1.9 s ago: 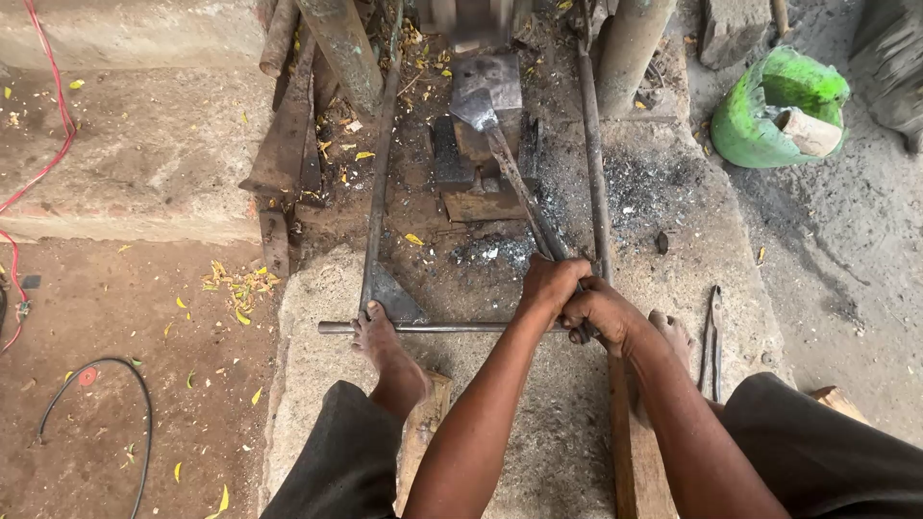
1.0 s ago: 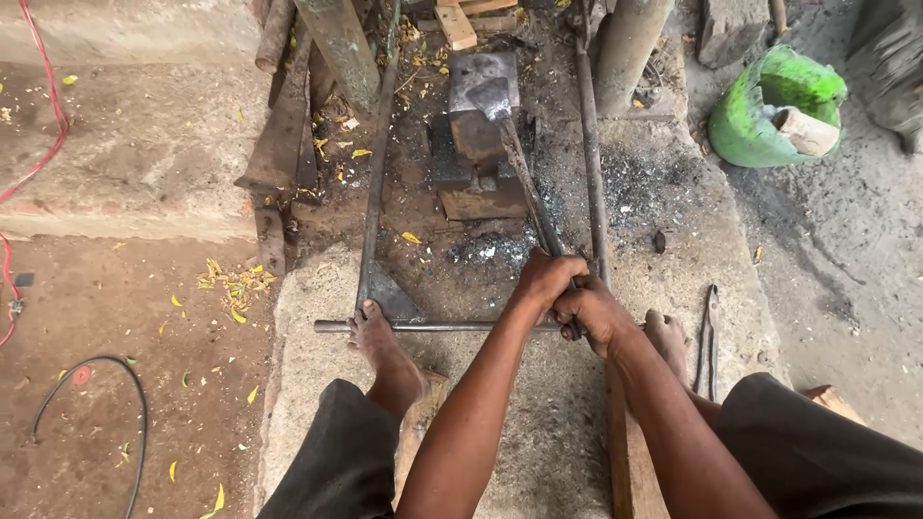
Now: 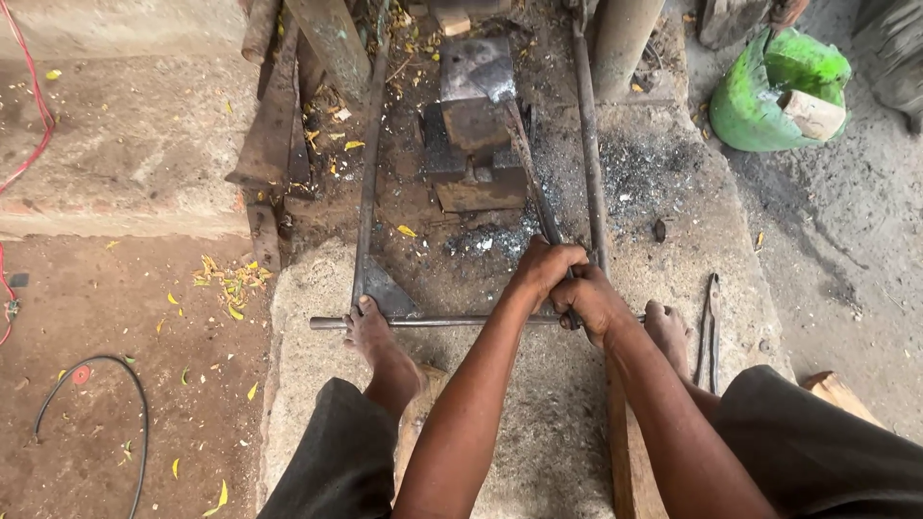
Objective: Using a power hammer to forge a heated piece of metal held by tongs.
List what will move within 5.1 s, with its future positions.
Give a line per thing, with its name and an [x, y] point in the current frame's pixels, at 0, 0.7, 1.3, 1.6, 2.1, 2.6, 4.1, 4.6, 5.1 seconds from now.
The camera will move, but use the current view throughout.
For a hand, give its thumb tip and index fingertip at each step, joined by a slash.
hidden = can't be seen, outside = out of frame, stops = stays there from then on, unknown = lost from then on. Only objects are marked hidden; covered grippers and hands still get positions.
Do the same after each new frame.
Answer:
long iron tongs: [538, 199] [538, 199] [534, 196] [532, 198] [542, 200] [533, 201] [492, 192] stops
flat grey metal blade: [495, 81] [503, 75] [512, 72] [501, 76] [504, 78] [487, 82] [417, 90] [408, 90] [420, 85]
left hand: [578, 262]/[576, 271] [572, 262]/[569, 269] [558, 261]/[552, 268] [563, 265]/[560, 270] [578, 265]/[570, 272] [578, 264]/[576, 270] [549, 245]/[529, 246] [541, 239]/[517, 243] [541, 244]/[516, 245]
right hand: [555, 300]/[554, 288] [545, 300]/[546, 291] [529, 297]/[528, 286] [537, 302]/[538, 295] [549, 303]/[548, 292] [553, 304]/[551, 291] [526, 295]/[517, 274] [515, 288]/[508, 271] [518, 290]/[513, 269]

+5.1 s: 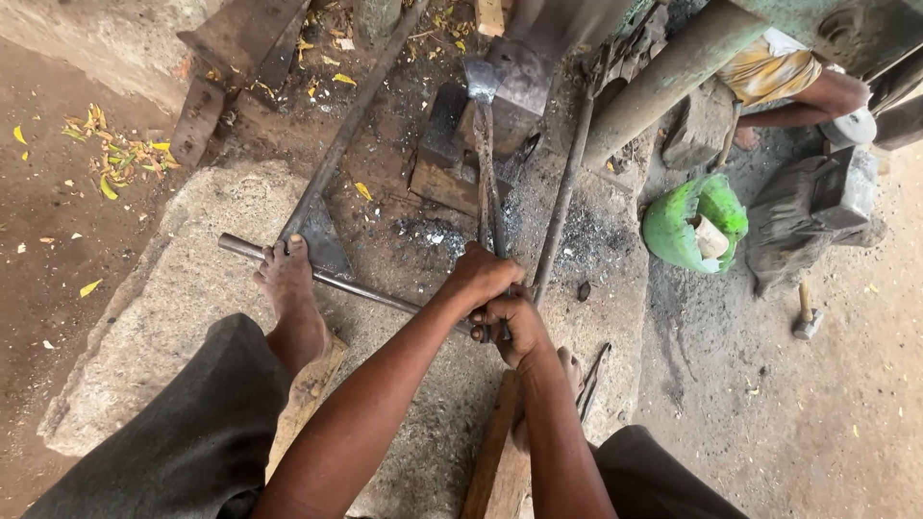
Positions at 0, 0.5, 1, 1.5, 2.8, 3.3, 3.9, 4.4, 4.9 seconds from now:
long iron tongs: [490, 206] [496, 210] [503, 216] [511, 216] [530, 223] [524, 219] [546, 237] [619, 302] [611, 294]
flat grey metal blade: [480, 78] [497, 84] [510, 90] [524, 88] [576, 96] [569, 98] [625, 125] [684, 253] [659, 237]
left hand: [513, 279]/[483, 267] [515, 284]/[505, 286] [517, 289]/[511, 294] [523, 290]/[517, 294] [538, 288]/[529, 296] [539, 281]/[523, 283] [559, 288]/[530, 282] unknown
right hand: [484, 314]/[481, 291] [485, 316]/[484, 296] [489, 318]/[489, 297] [492, 317]/[489, 301] [509, 321]/[504, 304] [511, 317]/[506, 300] [521, 323]/[517, 305] [590, 336]/[583, 315] [598, 325]/[591, 313]

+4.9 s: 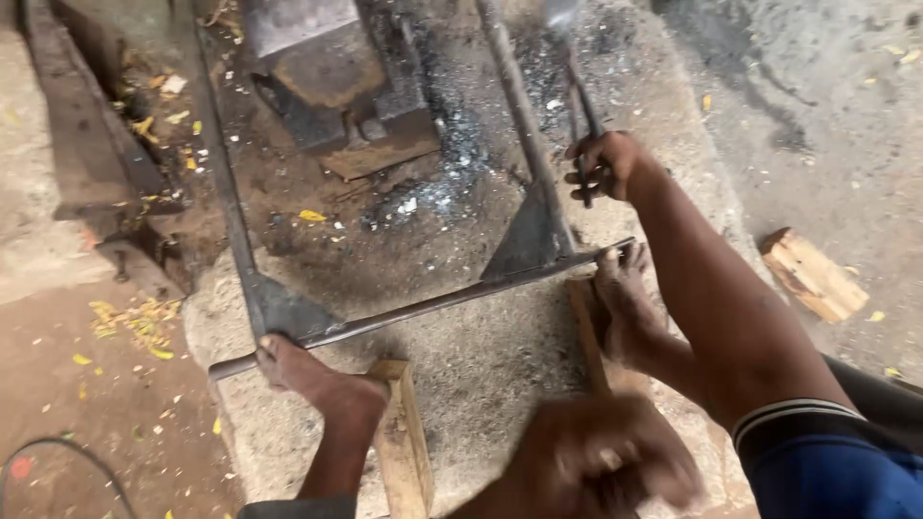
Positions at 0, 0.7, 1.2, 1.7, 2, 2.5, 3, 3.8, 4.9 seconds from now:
long iron tongs: [581, 112] [580, 57] [535, 28] [527, 31] [532, 39] [490, 55] [393, 90] [401, 127] [386, 147]
flat grey metal blade: [560, 14] outside stops
red-hot metal piece: hidden outside outside outside outside outside outside outside [175, 0]
left hand: [694, 470]/[680, 492] [379, 354]/[309, 334] [333, 343]/[250, 313] [333, 346]/[254, 306] [342, 356]/[258, 315] [365, 413]/[353, 371] [357, 482]/[346, 424] [354, 485]/[345, 422] [361, 470]/[349, 407]
right hand: [585, 164]/[571, 153] [591, 114]/[574, 83] [549, 73]/[529, 52] [541, 68]/[536, 55] [544, 61]/[524, 45] [546, 174]/[507, 116] [478, 187]/[462, 169] [483, 236]/[466, 228] [457, 254]/[443, 248]

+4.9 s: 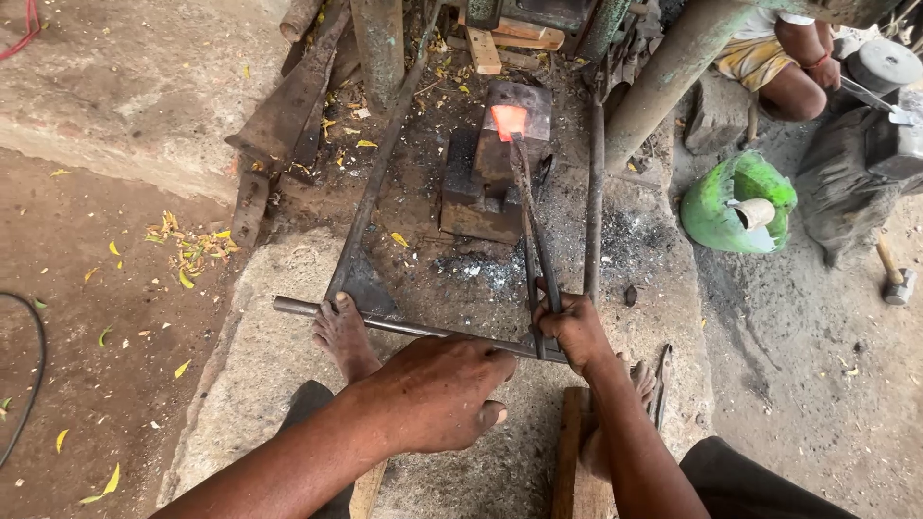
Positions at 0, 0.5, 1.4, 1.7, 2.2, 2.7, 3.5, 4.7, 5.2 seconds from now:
long iron tongs: [535, 242] [534, 242] [534, 224] [532, 222] [519, 207] [527, 212] [536, 221] [517, 215] [516, 218]
red-hot metal piece: [508, 121] [528, 118] [539, 103] [530, 106] [542, 107] [553, 111] [526, 114] [508, 97] [510, 102]
left hand: [494, 422]/[488, 380] [495, 405]/[490, 369] [556, 266]/[530, 288] [557, 260]/[533, 281] [540, 267]/[526, 279] [557, 281]/[540, 293] [560, 279]/[554, 286] [561, 269]/[540, 281] [542, 277]/[536, 282]
right hand: [546, 333]/[537, 324] [533, 325]/[526, 316] [528, 307]/[533, 285] [525, 317]/[522, 300] [508, 307]/[509, 282] [516, 317]/[512, 296] [530, 312]/[526, 298] [518, 312]/[514, 292] [515, 314]/[512, 297]

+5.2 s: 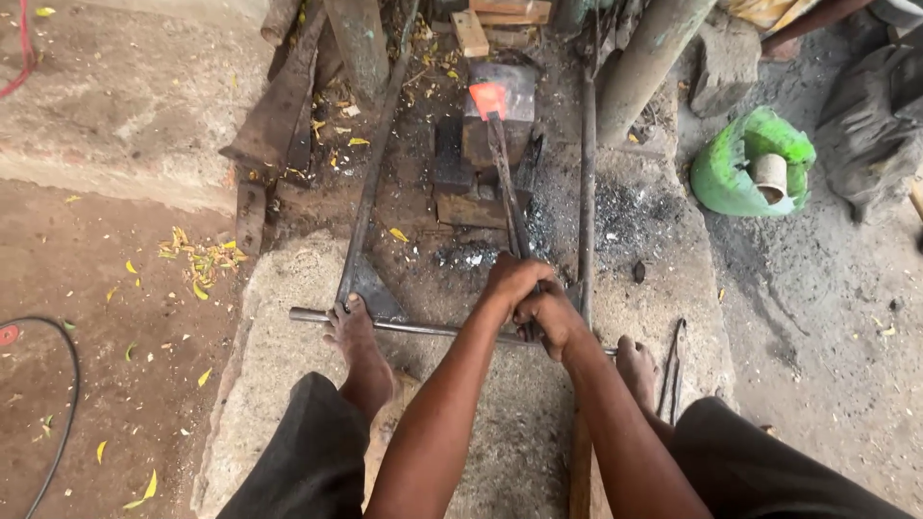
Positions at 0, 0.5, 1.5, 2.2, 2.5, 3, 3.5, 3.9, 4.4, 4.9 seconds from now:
red-hot metal piece: [489, 99] [484, 115] [500, 109] [499, 110] [495, 113] [491, 113] [472, 111] [489, 112] [508, 119] [506, 108]
left hand: [544, 275]/[540, 280] [545, 286]/[542, 292] [547, 285]/[541, 290] [552, 288]/[549, 292] [553, 288]/[549, 294] [551, 289]/[546, 295] [540, 280]/[537, 286] [544, 284]/[540, 290] [550, 295]/[546, 298] [551, 281]/[549, 286]
right hand: [518, 316]/[515, 299] [520, 326]/[517, 314] [521, 320]/[518, 306] [527, 323]/[522, 309] [527, 326]/[524, 310] [525, 330]/[520, 317] [518, 323]/[513, 310] [518, 324]/[514, 312] [522, 331]/[520, 319] [523, 316]/[519, 304]

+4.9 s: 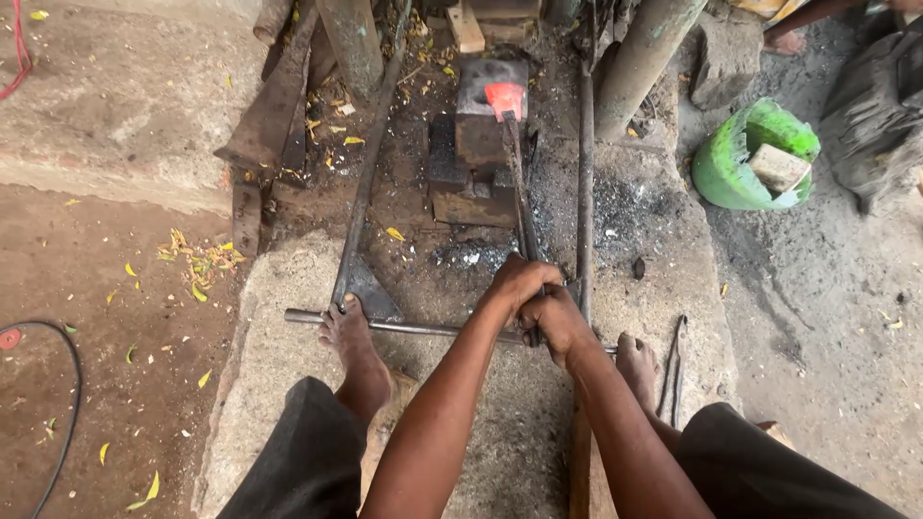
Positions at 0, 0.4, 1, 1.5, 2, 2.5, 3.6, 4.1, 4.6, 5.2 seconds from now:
long iron tongs: [524, 216] [524, 213] [527, 215] [524, 214] [515, 209] [509, 201] [501, 209] [505, 210] [507, 197] [503, 205]
red-hot metal piece: [505, 99] [507, 95] [517, 99] [502, 101] [486, 98] [473, 87] [466, 101] [479, 99] [478, 87] [470, 95]
left hand: [553, 280]/[551, 284] [552, 275]/[550, 281] [555, 283]/[554, 288] [556, 281]/[553, 285] [550, 272]/[545, 278] [546, 258]/[542, 266] [542, 271]/[538, 279] [540, 276]/[536, 283] [542, 260]/[539, 265] [542, 264]/[537, 272]
right hand: [524, 317]/[520, 304] [523, 313]/[520, 300] [526, 319]/[524, 311] [529, 319]/[527, 308] [529, 310]/[523, 292] [524, 296]/[518, 281] [521, 313]/[518, 288] [516, 316]/[511, 300] [521, 296]/[517, 284] [522, 303]/[515, 289]

